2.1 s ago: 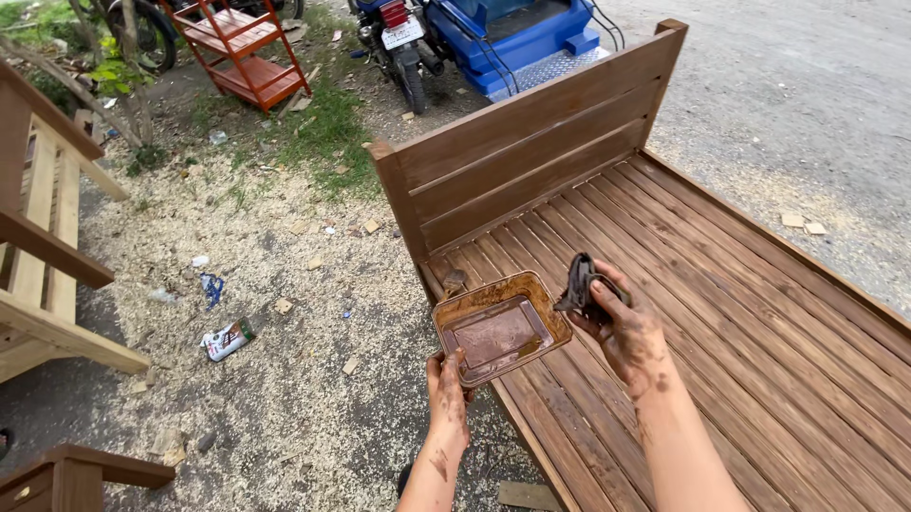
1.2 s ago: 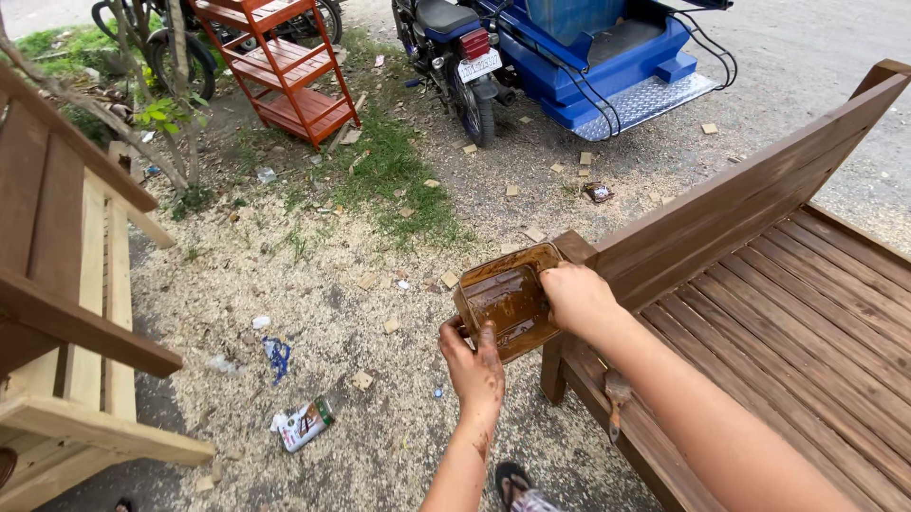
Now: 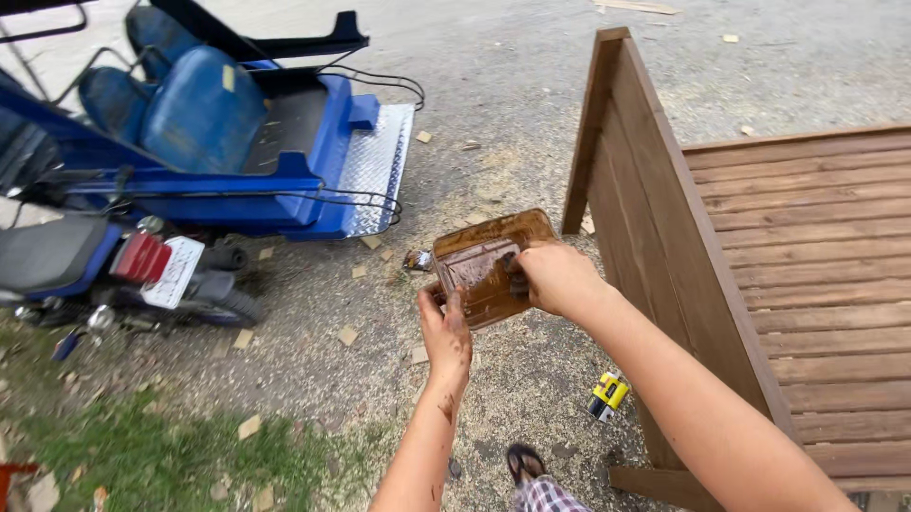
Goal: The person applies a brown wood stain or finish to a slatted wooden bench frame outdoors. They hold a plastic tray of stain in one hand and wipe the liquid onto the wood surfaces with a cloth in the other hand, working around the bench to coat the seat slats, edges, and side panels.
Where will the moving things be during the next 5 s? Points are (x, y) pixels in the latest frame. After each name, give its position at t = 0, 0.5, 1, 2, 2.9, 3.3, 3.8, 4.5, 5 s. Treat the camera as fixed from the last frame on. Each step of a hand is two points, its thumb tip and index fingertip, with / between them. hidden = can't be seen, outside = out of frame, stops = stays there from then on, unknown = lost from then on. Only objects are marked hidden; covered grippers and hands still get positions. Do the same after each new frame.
stained plastic tray: (494, 269) (531, 167) (586, 90) (706, 76) (716, 141) (696, 145) (656, 157) (650, 185) (642, 186)
dark staining cloth: (514, 273) (542, 165) (598, 93) (710, 67) (635, 147) (585, 170) (546, 194) (554, 231) (553, 232)
left hand: (454, 290)/(442, 289) (491, 172)/(485, 176) (553, 83)/(549, 89) (684, 52)/(686, 62) (707, 120)/(714, 125) (691, 129)/(699, 136) (660, 145)/(664, 154) (652, 172)/(655, 180) (645, 173)/(647, 187)
right hand: (541, 287)/(523, 275) (559, 171)/(546, 156) (612, 99)/(600, 90) (713, 75)/(713, 63) (632, 143)/(637, 150) (584, 169)/(586, 171) (547, 197)/(550, 197) (558, 236)/(556, 234) (556, 237)/(558, 240)

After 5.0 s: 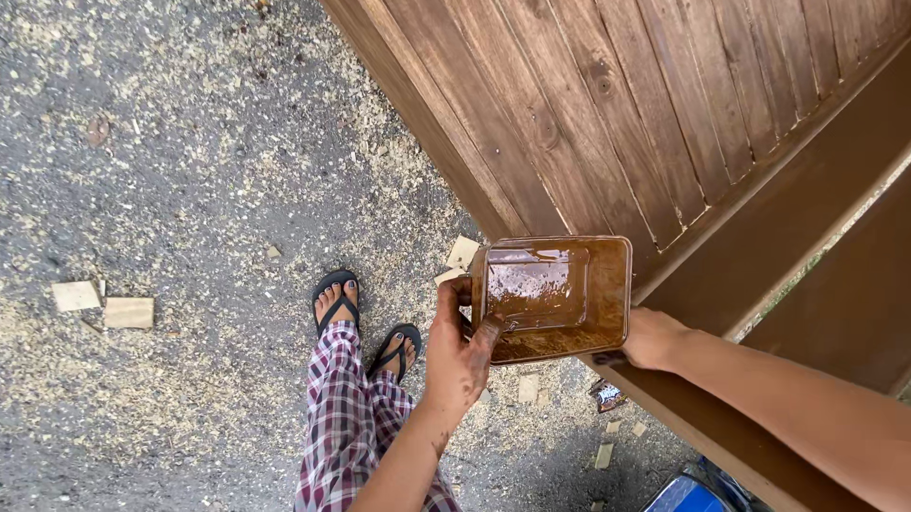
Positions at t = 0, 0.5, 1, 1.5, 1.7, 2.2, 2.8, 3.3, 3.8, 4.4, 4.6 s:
stained plastic tray: (552, 299) (555, 287) (552, 288) (555, 283) (558, 278) (559, 285) (563, 280) (626, 320) (606, 307) (643, 333) (670, 347)
dark staining cloth: (610, 357) (605, 358) (633, 360) (632, 346) hidden hidden hidden (715, 396) (778, 439) (880, 509) outside
left hand: (501, 313)/(479, 286) (502, 307)/(476, 281) (502, 306)/(481, 283) (506, 300)/(481, 278) (509, 295)/(485, 276) (510, 300)/(486, 279) (512, 296)/(489, 277) (571, 330)/(539, 305) (555, 322)/(523, 297) (581, 341)/(545, 314) (604, 353)/(562, 323)
right hand: (625, 346)/(598, 340) (615, 347)/(601, 346) (644, 355)/(622, 357) (645, 343)/(620, 337) (591, 311)/(585, 299) (584, 298)/(565, 304) (609, 327)/(589, 318) (747, 391)/(698, 389) (617, 340)/(596, 329) outside/(865, 499) outside

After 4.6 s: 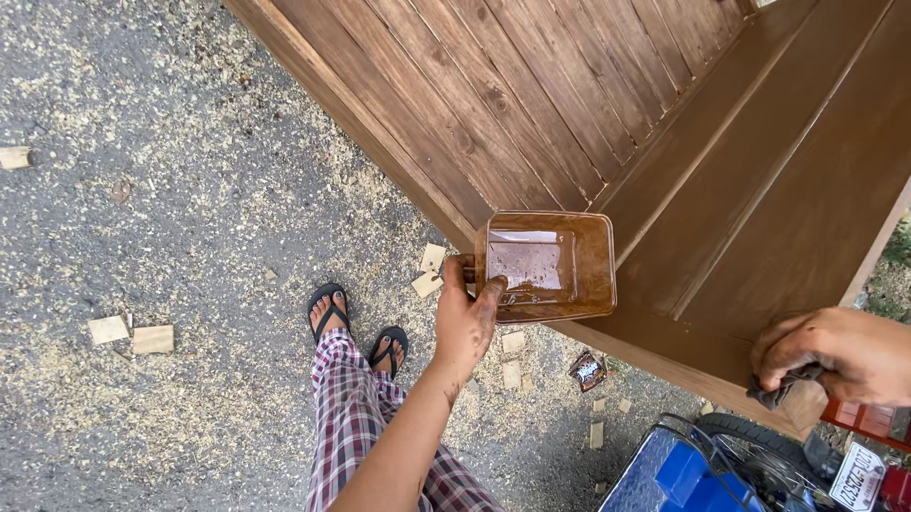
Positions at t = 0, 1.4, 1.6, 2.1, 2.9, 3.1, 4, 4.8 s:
stained plastic tray: (547, 267) (557, 261) (567, 246) (575, 156) (540, 103) (478, 150) (347, 172) (306, 99)
dark staining cloth: (780, 384) (794, 431) (861, 430) (805, 452) outside (541, 496) (481, 341) (268, 163)
left hand: (503, 278)/(478, 268) (497, 269)/(477, 246) (496, 250)/(460, 220) (497, 136)/(462, 111) (487, 36)/(470, 23) (434, 77)/(427, 70) (324, 124)/(323, 120) (255, 24)/(261, 29)
right hand: (815, 380)/(767, 379) (835, 439)/(781, 416) (843, 436)/(826, 414) (821, 468)/(836, 452) outside (541, 510)/outside (469, 343)/(490, 338) (225, 168)/(274, 168)

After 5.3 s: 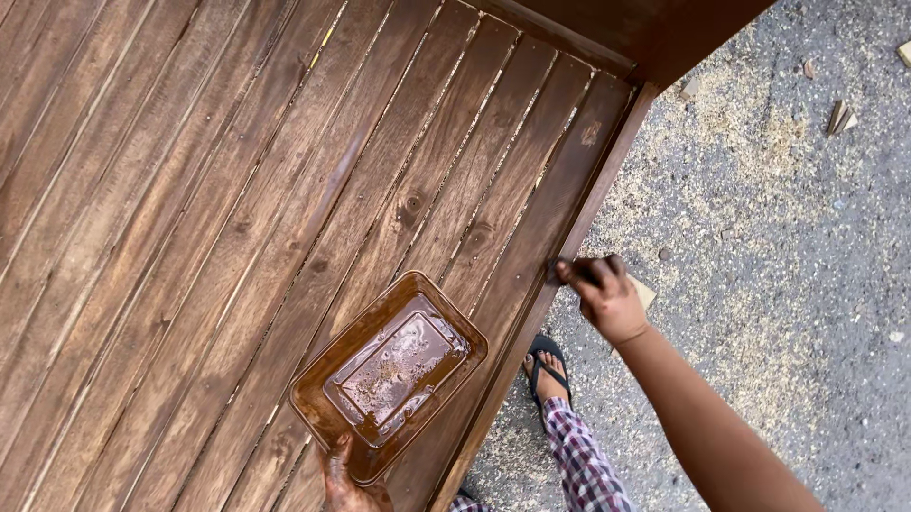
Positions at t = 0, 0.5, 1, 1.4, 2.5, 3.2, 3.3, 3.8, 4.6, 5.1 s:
stained plastic tray: (389, 375) (456, 288) (436, 351) outside outside outside outside outside outside outside
dark staining cloth: (564, 270) (652, 98) (575, 214) (469, 382) (428, 427) outside (374, 510) outside outside outside
left hand: (343, 442)/(342, 428) (427, 355)/(426, 346) (399, 414)/(383, 393) outside outside outside outside outside outside outside
right hand: (587, 277)/(555, 266) (659, 118)/(638, 94) (586, 247)/(577, 208) (483, 409)/(470, 374) (448, 418)/(418, 423) outside (401, 497)/(364, 511) outside outside outside

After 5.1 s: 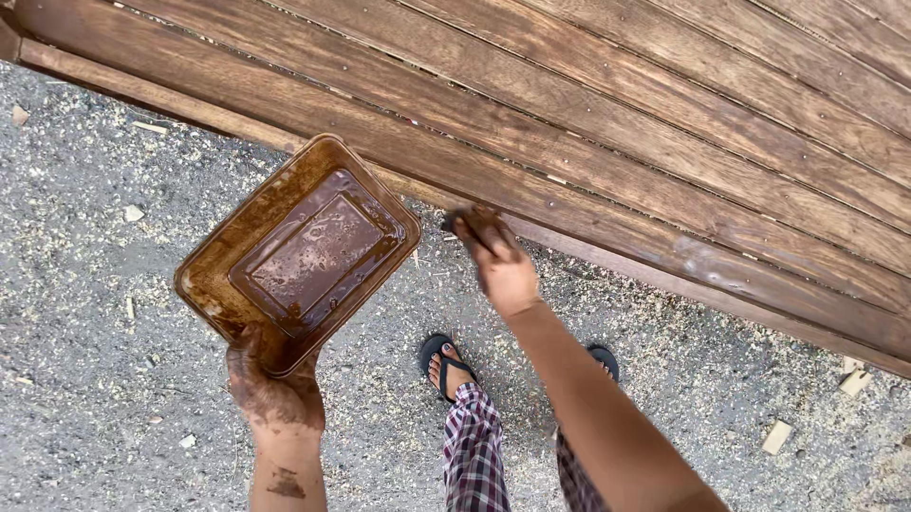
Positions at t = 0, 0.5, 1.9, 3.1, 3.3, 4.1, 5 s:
stained plastic tray: (299, 256) (275, 265) (185, 205) (116, 195) (121, 195) (48, 183) (15, 212)
dark staining cloth: (457, 222) (605, 250) (242, 103) (236, 129) (289, 154) (223, 111) (218, 105)
left hand: (252, 331)/(256, 316) (231, 340)/(238, 320) (135, 270)/(130, 265) (48, 260)/(41, 258) (53, 260)/(36, 261) outside outside
right hand: (485, 242)/(454, 218) (614, 273)/(614, 239) (247, 98)/(210, 79) (250, 147)/(211, 111) (305, 182)/(280, 146) (233, 159)/(212, 100) (278, 161)/(213, 98)

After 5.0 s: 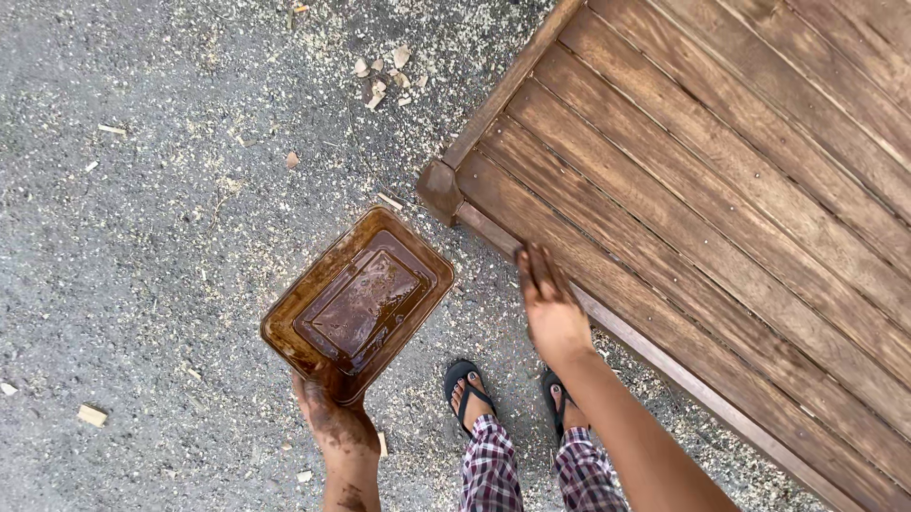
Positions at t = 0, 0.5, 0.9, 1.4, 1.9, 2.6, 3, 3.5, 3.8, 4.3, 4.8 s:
stained plastic tray: (359, 303) (371, 299) (369, 301) (386, 296) (652, 110) outside outside outside outside outside outside
dark staining cloth: (522, 255) (520, 251) (519, 247) (673, 371) outside outside outside outside outside outside outside
left hand: (318, 366)/(305, 348) (330, 360)/(315, 345) (329, 369)/(304, 359) (326, 369)/(312, 346) (540, 121)/(535, 104) outside outside outside outside outside outside
right hand: (553, 312)/(526, 252) (494, 264)/(469, 205) (545, 289)/(517, 239) (696, 405)/(669, 362) outside outside outside outside outside outside outside

